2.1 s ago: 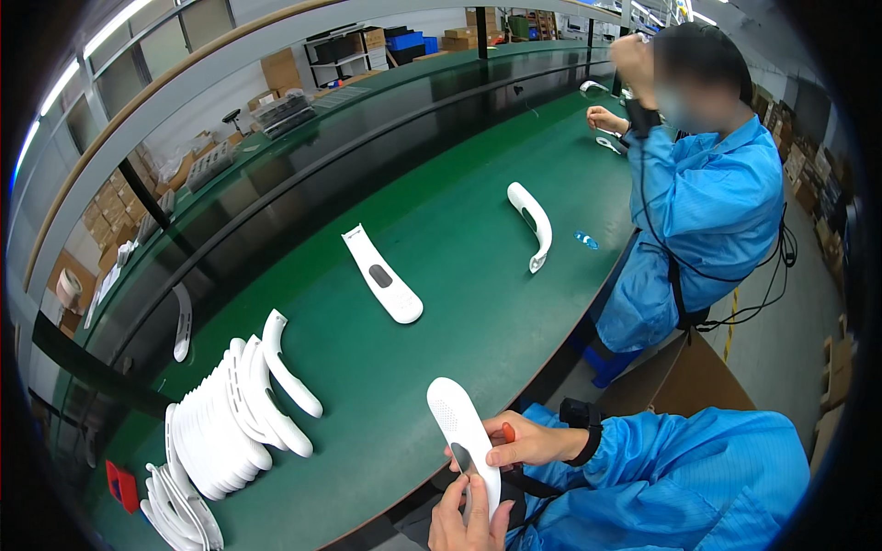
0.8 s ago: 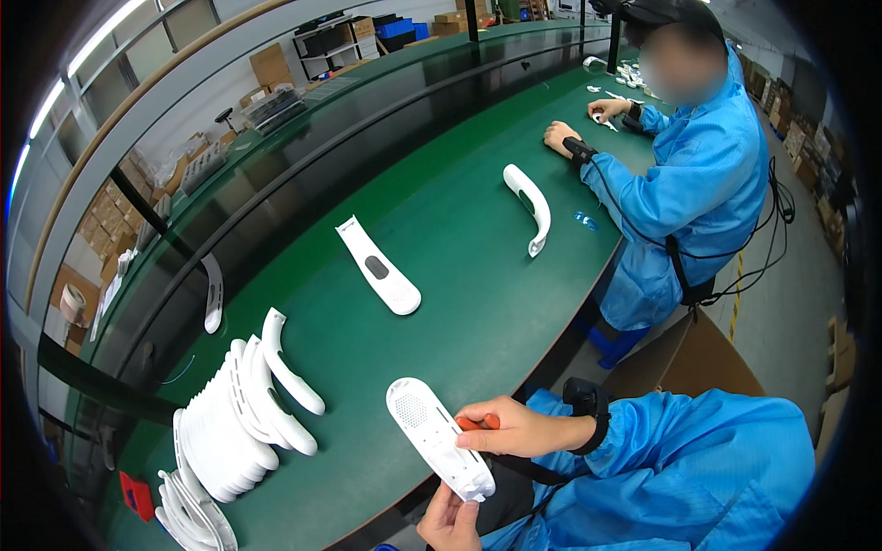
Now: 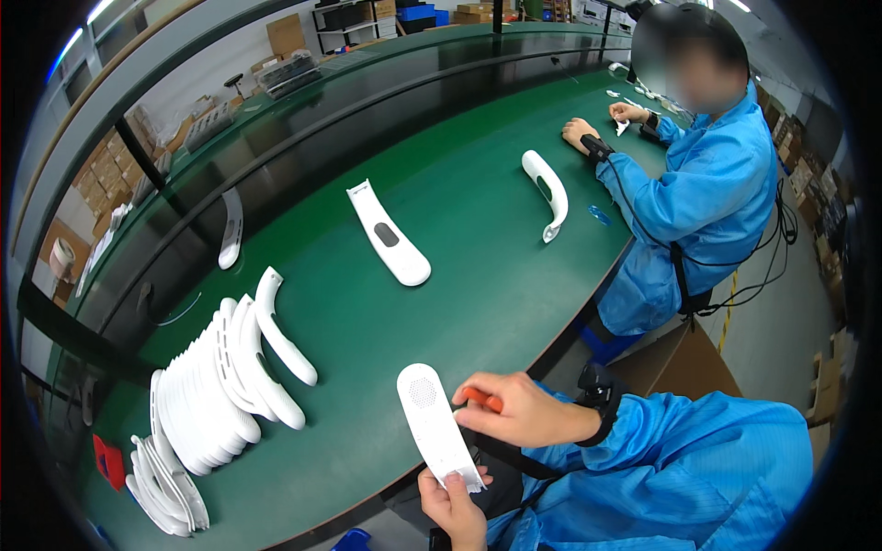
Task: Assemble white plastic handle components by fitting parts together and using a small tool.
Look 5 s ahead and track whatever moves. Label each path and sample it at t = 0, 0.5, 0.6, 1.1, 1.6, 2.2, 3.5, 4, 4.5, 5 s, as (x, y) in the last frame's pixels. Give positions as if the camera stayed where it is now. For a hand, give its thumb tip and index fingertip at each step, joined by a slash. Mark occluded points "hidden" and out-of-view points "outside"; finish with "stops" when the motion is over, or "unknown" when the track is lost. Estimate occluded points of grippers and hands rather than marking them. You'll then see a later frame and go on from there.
white curved plastic handle shell: (438, 430) (435, 416) (436, 415) (441, 413) (441, 411) (431, 426) (521, 414) (510, 142) (587, 142) (587, 142)
small orange-handled cutters: (484, 401) (437, 431) (435, 435) (432, 430) (427, 435) (459, 401) (442, 382) (463, 240) (367, 239) (406, 140)
white curved plastic handle shell: (232, 230) (232, 230) (232, 230) (232, 230) (232, 230) (232, 230) (232, 230) (232, 230) (232, 230) (418, 90)
left hand: (454, 472)/(452, 462) (458, 460)/(457, 449) (458, 460)/(458, 449) (460, 457)/(461, 449) (461, 459)/(463, 452) (453, 468)/(456, 455) (431, 415)/(411, 394) (378, 415)/(372, 402) (374, 413)/(375, 406) (369, 428)/(369, 420)
right hand: (462, 418)/(465, 404) (460, 409)/(415, 435) (454, 418)/(416, 441) (444, 417)/(418, 438) (439, 422)/(417, 442) (435, 424)/(421, 412) (439, 408)/(436, 384) (462, 201)/(460, 208) (375, 243)/(376, 243) (407, 140)/(421, 132)

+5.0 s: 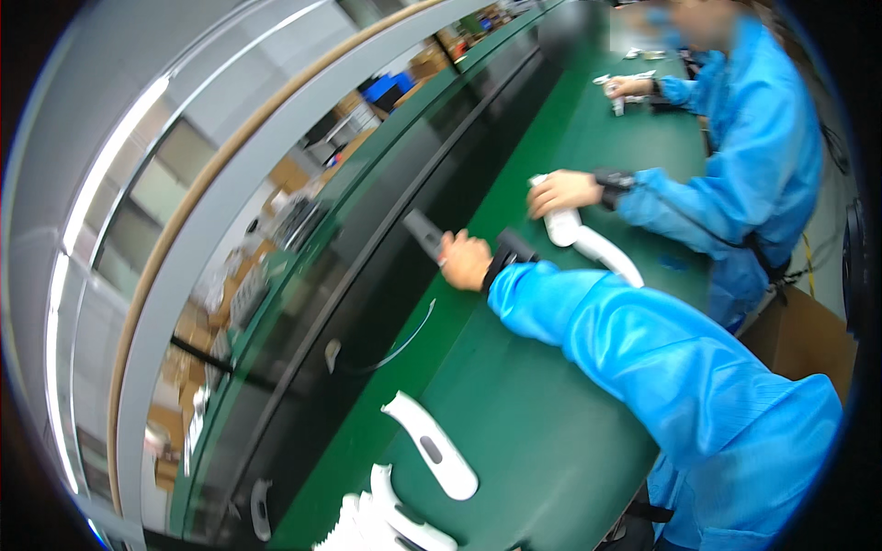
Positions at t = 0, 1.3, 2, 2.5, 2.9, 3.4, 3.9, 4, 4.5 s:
small orange-handled cutters: (442, 260) (638, 421) (605, 452) (613, 500) (585, 524) (578, 532) (590, 537) stops
white curved plastic handle shell: (427, 238) (540, 435) (583, 491) (603, 486) (621, 501) (633, 502) stops
left hand: outside outside/(484, 550) outside/(636, 528) (601, 547)/(641, 505) (596, 549)/(645, 513) (590, 548)/(635, 499) (588, 541)/(619, 498) stops
right hand: (444, 261)/(452, 244) (565, 432)/(572, 458) (579, 432)/(566, 459) (615, 472)/(582, 498) (586, 520)/(568, 536) (584, 529)/(568, 539) (597, 530)/(576, 541) (597, 530)/(577, 541) (600, 539)/(578, 544)

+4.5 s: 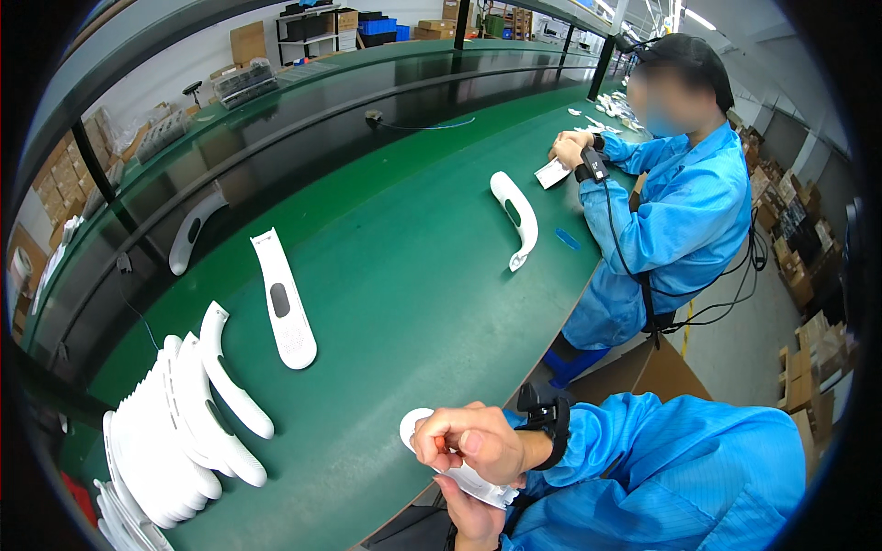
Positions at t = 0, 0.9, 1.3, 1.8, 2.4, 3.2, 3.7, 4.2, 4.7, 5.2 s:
small orange-handled cutters: (449, 444) (441, 440) (439, 433) (431, 452) (461, 417) (463, 417) (465, 418) (460, 427) (464, 414) (468, 409)
right hand: (466, 436)/(428, 454) (456, 422)/(422, 443) (456, 422)/(421, 442) (451, 452)/(420, 461) (467, 403)/(436, 414) (474, 406)/(440, 413) (476, 409)/(444, 414) (467, 429)/(438, 425) (472, 410)/(442, 412) (478, 401)/(446, 405)

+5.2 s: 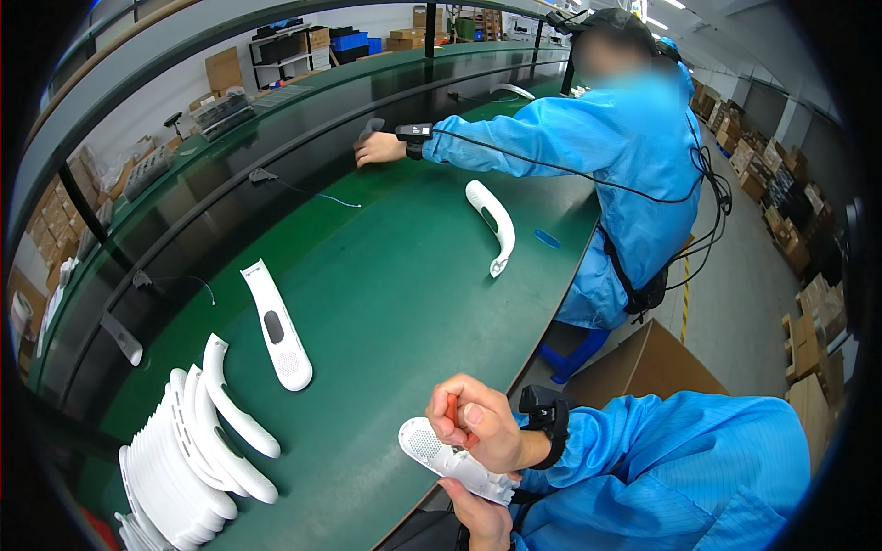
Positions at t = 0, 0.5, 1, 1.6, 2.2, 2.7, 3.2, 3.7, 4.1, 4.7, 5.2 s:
small orange-handled cutters: (458, 415) (456, 416) (464, 415) (465, 416) (451, 432) (435, 414) (331, 287) hidden hidden hidden hidden
white curved plastic handle shell: (456, 463) (456, 464) (458, 465) (457, 464) (451, 470) (455, 480) (398, 491) (406, 486) (405, 485) (446, 482) (481, 477)
white slotted plastic handle shell: (123, 337) (123, 337) (123, 337) (123, 337) (123, 337) (123, 337) (123, 337) (220, 228) (243, 213) (365, 268) (387, 277)
left hand: (435, 481)/(463, 448) (437, 485)/(457, 451) (438, 484)/(459, 456) (438, 483)/(456, 455) (434, 487)/(454, 452) (503, 507)/(494, 488) (445, 527)/(442, 519) (441, 521)/(435, 516) (446, 523)/(440, 517) (436, 530)/(433, 510) (432, 515)/(428, 503)
right hand: (465, 407)/(437, 413) (465, 415)/(439, 418) (478, 401)/(446, 409) (477, 406)/(448, 415) (459, 438)/(433, 433) (423, 426)/(411, 418) (327, 303)/(327, 293) (260, 246)/(263, 230) (266, 230)/(273, 218) (394, 289)/(409, 283) (443, 312)/(432, 327)

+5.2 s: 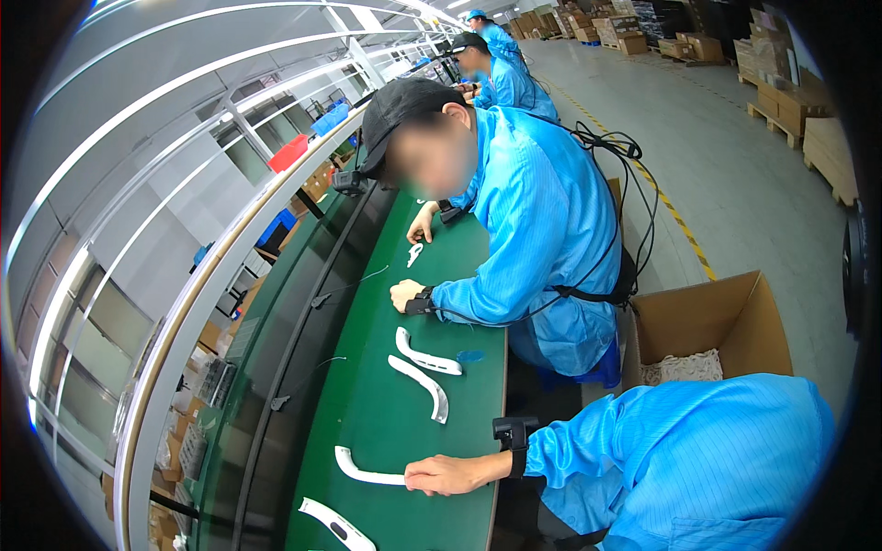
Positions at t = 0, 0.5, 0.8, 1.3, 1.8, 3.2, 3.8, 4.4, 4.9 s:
small orange-handled cutters: hidden (459, 493) (453, 500) outside outside outside stops
white curved plastic handle shell: (531, 545) outside outside outside stops
left hand: outside outside outside outside/(516, 550) outside/(517, 550) stops
right hand: (407, 483)/(415, 487) (429, 476)/(432, 496) (426, 478)/(427, 498) (414, 537)/outside outside outside (429, 548)/outside (432, 543)/(430, 548) (434, 541)/(431, 547)

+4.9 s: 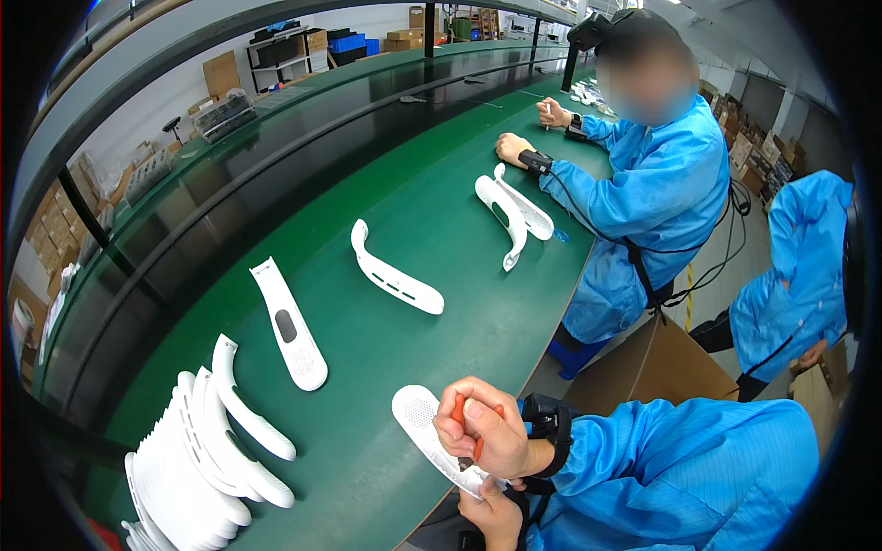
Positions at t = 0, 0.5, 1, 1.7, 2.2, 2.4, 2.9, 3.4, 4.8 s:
small orange-handled cutters: (469, 430) (466, 439) (480, 436) (462, 460) (464, 443) (501, 458) (467, 479) (430, 364) hidden
white curved plastic handle shell: (438, 442) (437, 439) (437, 439) (438, 434) (446, 478) (405, 437) (400, 432) (364, 335) (313, 203)
white slotted plastic handle shell: (390, 280) (390, 280) (390, 280) (390, 280) (390, 280) (390, 280) (390, 280) (390, 280) (351, 266)
left hand: (485, 476)/(494, 470) (486, 483)/(483, 474) (486, 483)/(485, 472) (486, 484)/(479, 470) (474, 498)/(467, 488) (455, 513)/(451, 502) (412, 487)/(415, 468) (369, 509)/(339, 485) (363, 506)/(358, 495)
right hand: (471, 404)/(446, 413) (460, 436)/(439, 439) (474, 433)/(453, 436) (445, 465)/(429, 458) (447, 462)/(431, 447) (495, 495)/(476, 473) (463, 499)/(443, 488) (416, 390)/(412, 384) (387, 288)/(382, 275)

